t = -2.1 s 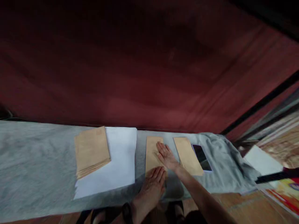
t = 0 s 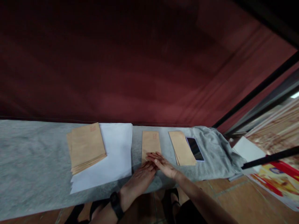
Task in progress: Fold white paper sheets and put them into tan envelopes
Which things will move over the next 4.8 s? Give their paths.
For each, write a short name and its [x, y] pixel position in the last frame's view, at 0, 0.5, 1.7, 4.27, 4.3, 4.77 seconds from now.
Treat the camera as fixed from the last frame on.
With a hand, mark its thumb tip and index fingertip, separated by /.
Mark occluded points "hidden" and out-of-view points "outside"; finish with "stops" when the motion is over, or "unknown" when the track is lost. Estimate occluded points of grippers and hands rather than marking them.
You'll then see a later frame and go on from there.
tan envelope: [151, 149] [152, 148] [152, 148] [157, 143] stops
left hand: [153, 175]/[161, 169] [147, 168]/[154, 164] [147, 163]/[143, 146] [157, 155]/[155, 151] [157, 154]/[155, 150] [160, 160]/[156, 154]
right hand: [154, 161]/[146, 159] [157, 166]/[152, 160] [157, 166]/[155, 155] [161, 162]/[158, 150] [162, 160]/[159, 150] [161, 158]/[158, 159]

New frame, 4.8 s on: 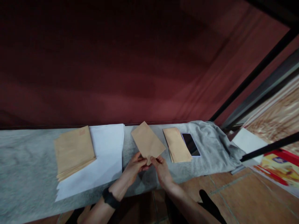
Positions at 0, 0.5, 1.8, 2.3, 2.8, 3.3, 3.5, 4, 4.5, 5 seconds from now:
tan envelope: [148, 142] [147, 147] stops
left hand: [150, 160]/[148, 153] [142, 163]/[139, 152] [154, 186]/[156, 169] [156, 186]/[156, 169] [158, 189]/[156, 170] [156, 187]/[156, 168] [156, 186]/[155, 169] [139, 164]/[143, 153] [150, 148]/[151, 141] [154, 149]/[155, 142]
right hand: [151, 157]/[149, 159] [159, 155]/[157, 151] [141, 140]/[138, 134] [138, 151]/[135, 144] [142, 158]/[137, 153] [145, 146]/[142, 138] [146, 151]/[143, 143] [147, 166]/[145, 154] [148, 175]/[145, 164] [157, 159]/[154, 162]

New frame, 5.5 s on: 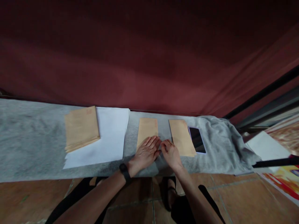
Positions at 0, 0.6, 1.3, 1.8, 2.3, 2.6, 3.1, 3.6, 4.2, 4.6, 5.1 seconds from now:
left hand: [159, 153]/[160, 142] [161, 175]/[160, 156] [153, 179]/[155, 158] [150, 175]/[147, 156] [154, 152]/[154, 141] [157, 137]/[157, 128] [157, 138]/[157, 129] [156, 144]/[157, 134] [154, 159]/[159, 148] [155, 173]/[158, 158] [154, 177]/[156, 160]
right hand: [163, 145]/[159, 146] [156, 148]/[153, 141] [156, 151]/[154, 141] [159, 153]/[157, 143] [159, 154]/[156, 144] [160, 153]/[156, 144] [160, 154]/[156, 144] [160, 154]/[158, 144] [162, 151]/[159, 143] [155, 147]/[151, 141] [156, 150]/[153, 141]

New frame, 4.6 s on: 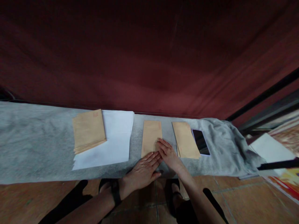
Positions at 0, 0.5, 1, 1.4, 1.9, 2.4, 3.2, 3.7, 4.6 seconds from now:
tan envelope: [152, 138] [153, 138] [152, 139] [152, 138] [151, 139] [152, 138] [180, 129] [186, 136] [186, 139]
left hand: [161, 175]/[163, 159] [160, 179]/[161, 162] [155, 171]/[156, 161] [146, 157]/[148, 152] [145, 145]/[142, 140] [150, 145]/[147, 143] [167, 143]/[165, 138] [162, 145]/[161, 142] [138, 149]/[138, 139]
right hand: [160, 149]/[155, 143] [160, 152]/[157, 143] [164, 157]/[160, 146] [165, 157]/[161, 146] [163, 155]/[160, 144] [163, 153]/[161, 143] [185, 145]/[183, 149] [190, 150]/[189, 153] [171, 154]/[168, 155]

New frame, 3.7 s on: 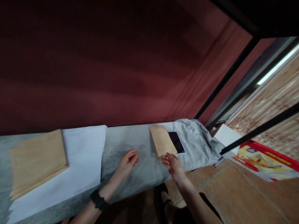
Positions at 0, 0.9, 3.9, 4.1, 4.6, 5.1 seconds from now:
white paper sheet: [73, 170] [71, 166] [127, 158] stops
left hand: [138, 156]/[138, 153] [113, 167]/[112, 156] [123, 166]/[122, 155] [130, 170]/[128, 157] [128, 170]/[131, 155] [120, 169]/[118, 155]
right hand: [166, 153]/[167, 157] [148, 162]/[146, 164] [144, 154]/[143, 146] [146, 153]/[147, 144] [127, 164]/[128, 153] [136, 164]/[139, 151]

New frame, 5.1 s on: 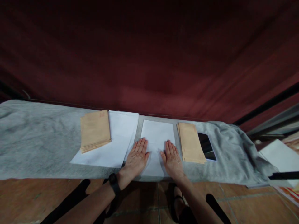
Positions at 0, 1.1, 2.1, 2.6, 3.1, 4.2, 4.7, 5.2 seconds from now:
left hand: [148, 154]/[147, 141] [158, 179]/[160, 158] [158, 165]/[158, 150] [151, 156]/[147, 143] [154, 137]/[155, 129] [150, 129]/[147, 122] [154, 131]/[155, 124] [150, 130]/[147, 122]
right hand: [162, 154]/[166, 143] [161, 157]/[163, 145] [159, 155]/[161, 145] [163, 156]/[169, 145] [161, 136]/[161, 130] [164, 130]/[168, 125] [159, 131]/[160, 125] [163, 131]/[167, 126]

